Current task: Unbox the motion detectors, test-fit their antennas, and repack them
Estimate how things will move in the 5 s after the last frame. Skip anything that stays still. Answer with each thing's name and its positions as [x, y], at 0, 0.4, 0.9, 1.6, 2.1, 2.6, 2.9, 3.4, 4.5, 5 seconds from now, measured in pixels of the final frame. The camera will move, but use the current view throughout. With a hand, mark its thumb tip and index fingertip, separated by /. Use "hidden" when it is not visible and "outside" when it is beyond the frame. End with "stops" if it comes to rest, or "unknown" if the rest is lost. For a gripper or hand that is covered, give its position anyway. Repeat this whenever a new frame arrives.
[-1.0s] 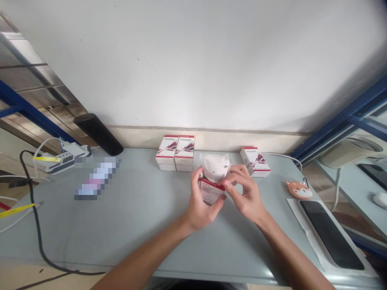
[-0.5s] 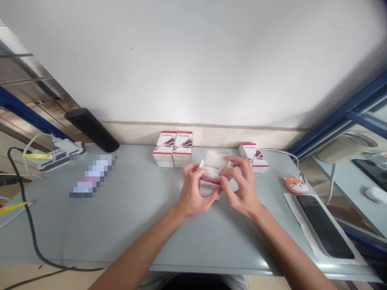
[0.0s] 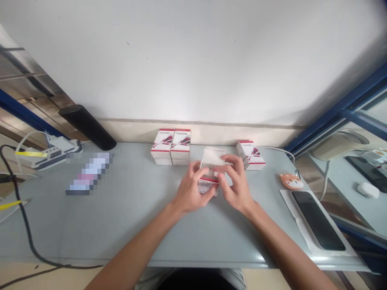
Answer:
red and white product box: [209, 176] [211, 177] [211, 180] [193, 160] [160, 135] stops
red and white product box: [251, 155] [251, 155] [251, 155] [251, 155] [251, 155] [251, 155] [247, 148] [206, 166] [211, 171] [210, 167]
left hand: [213, 186]/[210, 169] [215, 185]/[213, 175] [214, 183]/[207, 168] [164, 153]/[156, 147] [153, 148]/[156, 141] [155, 153]/[143, 147] [190, 171]/[184, 165] [209, 176]/[191, 159] [203, 180]/[211, 172] [201, 177]/[209, 162]
right hand: [219, 174]/[214, 173] [220, 173]/[224, 158] [221, 176]/[220, 178] [204, 182]/[208, 161] [167, 152]/[153, 144] [217, 142]/[219, 129] [241, 152]/[246, 145] [213, 175]/[207, 159] [232, 161]/[225, 155] [225, 174]/[219, 178]

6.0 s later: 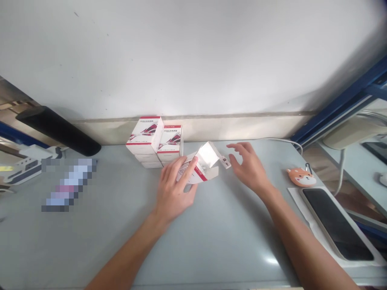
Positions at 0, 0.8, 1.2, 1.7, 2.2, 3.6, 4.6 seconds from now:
red and white product box: [199, 167] [194, 165] [195, 165] [198, 168] [198, 174] [200, 150] [200, 150]
white motion detector with antenna: hidden hidden hidden hidden hidden [219, 161] [210, 193]
clear plastic bag: hidden hidden hidden hidden hidden [227, 156] [235, 168]
small white mounting piece: hidden [211, 171] [240, 157] hidden hidden hidden hidden
left hand: [191, 178]/[198, 160] [192, 176]/[195, 157] [190, 176]/[192, 155] [189, 178]/[200, 161] [198, 182]/[203, 169] [208, 174]/[210, 163] [205, 187]/[218, 183]
right hand: [231, 156]/[227, 148] [210, 176]/[211, 174] [234, 156]/[233, 158] [215, 172]/[207, 171] [219, 168]/[211, 172] [244, 145]/[243, 150] [245, 148]/[249, 149]

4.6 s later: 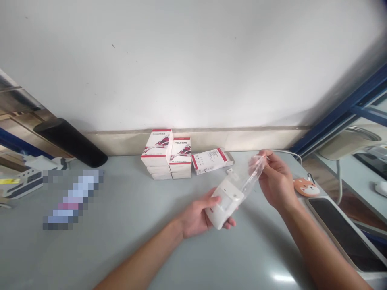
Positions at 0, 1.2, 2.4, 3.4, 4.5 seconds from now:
white motion detector with antenna: [224, 203] [215, 192] [214, 198] [211, 197] [209, 188]
clear plastic bag: [247, 177] [250, 157] [250, 157] [250, 157] [254, 162]
left hand: [220, 196]/[231, 192] [207, 186]/[219, 178] [208, 189]/[220, 189] [204, 191]/[213, 191] [202, 183]/[211, 180]
right hand: [257, 159]/[259, 159] [226, 172]/[224, 185] [288, 142]/[286, 150] [290, 146]/[277, 149] [246, 158]/[247, 155]

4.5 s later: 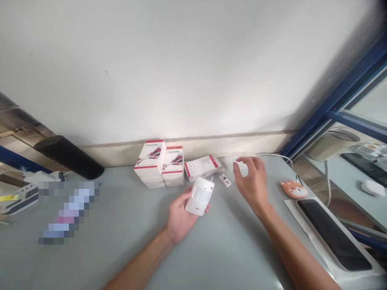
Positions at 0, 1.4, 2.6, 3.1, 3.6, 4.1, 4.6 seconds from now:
white motion detector with antenna: [200, 196] [198, 198] [197, 194] [192, 197] [198, 189] [202, 185] [203, 190]
clear plastic bag: [242, 168] [212, 168] [215, 169] [205, 171] [208, 174] [203, 177] [203, 187]
left hand: [193, 191]/[203, 188] [189, 194]/[204, 193] [195, 196]/[198, 185] [184, 188]/[195, 185] [193, 192]/[196, 186] [195, 196]/[194, 177] [200, 200]/[201, 190]
right hand: [235, 165]/[236, 162] [222, 182]/[217, 180] [213, 193]/[206, 193] [212, 194]/[206, 192] [207, 188]/[201, 182] [205, 196]/[205, 187] [206, 206]/[203, 195]

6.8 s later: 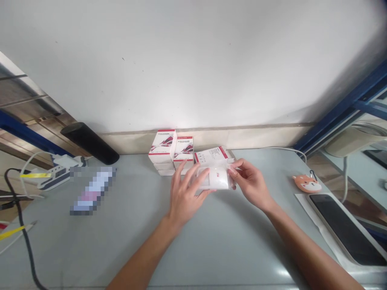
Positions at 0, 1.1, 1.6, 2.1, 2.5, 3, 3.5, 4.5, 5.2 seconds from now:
red and white product box: [212, 156] [212, 156] [212, 156] [222, 157] [227, 158] [207, 182] [197, 175] [215, 189] [214, 188]
white motion detector with antenna: [212, 176] [214, 174] [204, 197] [252, 149] [278, 139] [220, 170] hidden hidden hidden
clear plastic bag: [216, 176] [214, 173] [205, 198] [252, 149] [277, 138] [220, 168] hidden hidden hidden
white mounting bracket: [234, 171] [234, 171] [234, 171] [234, 171] [234, 171] [234, 171] [234, 171] [211, 188] [211, 182]
left hand: [209, 187]/[209, 173] [200, 173]/[199, 186] [198, 173]/[192, 193] [228, 154]/[222, 153] [234, 165]/[234, 142] [212, 183]/[203, 163] [210, 185]/[191, 178] [229, 204]/[206, 181] [225, 200]/[206, 179]
right hand: [230, 169]/[232, 174] [231, 165]/[239, 180] [215, 213]/[218, 192] [241, 160]/[264, 137] [259, 151]/[293, 134] [220, 182]/[228, 167] [241, 165]/[242, 159] [230, 202]/[220, 199] [219, 194]/[216, 184]

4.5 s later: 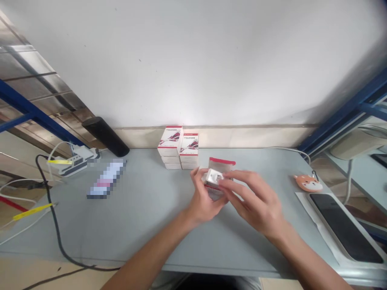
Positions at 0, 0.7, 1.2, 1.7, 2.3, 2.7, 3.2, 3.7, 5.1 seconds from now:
red and white product box: [216, 180] [216, 180] [218, 178] [215, 177] [215, 177] [213, 176] [213, 175] [219, 180] [189, 139]
left hand: [229, 195]/[209, 173] [226, 192]/[209, 171] [228, 189]/[216, 173] [224, 185]/[217, 177] [222, 186]/[220, 178] [221, 185]/[218, 177] [220, 184]/[204, 171] [221, 185]/[217, 176] [160, 150]/[164, 143]
right hand: [230, 191]/[221, 186] [221, 184]/[218, 176] [251, 164]/[248, 157] [249, 164]/[243, 158] [228, 177]/[230, 181] [228, 184]/[228, 181] [225, 183]/[225, 179] [230, 175]/[233, 171] [181, 154]/[176, 148]

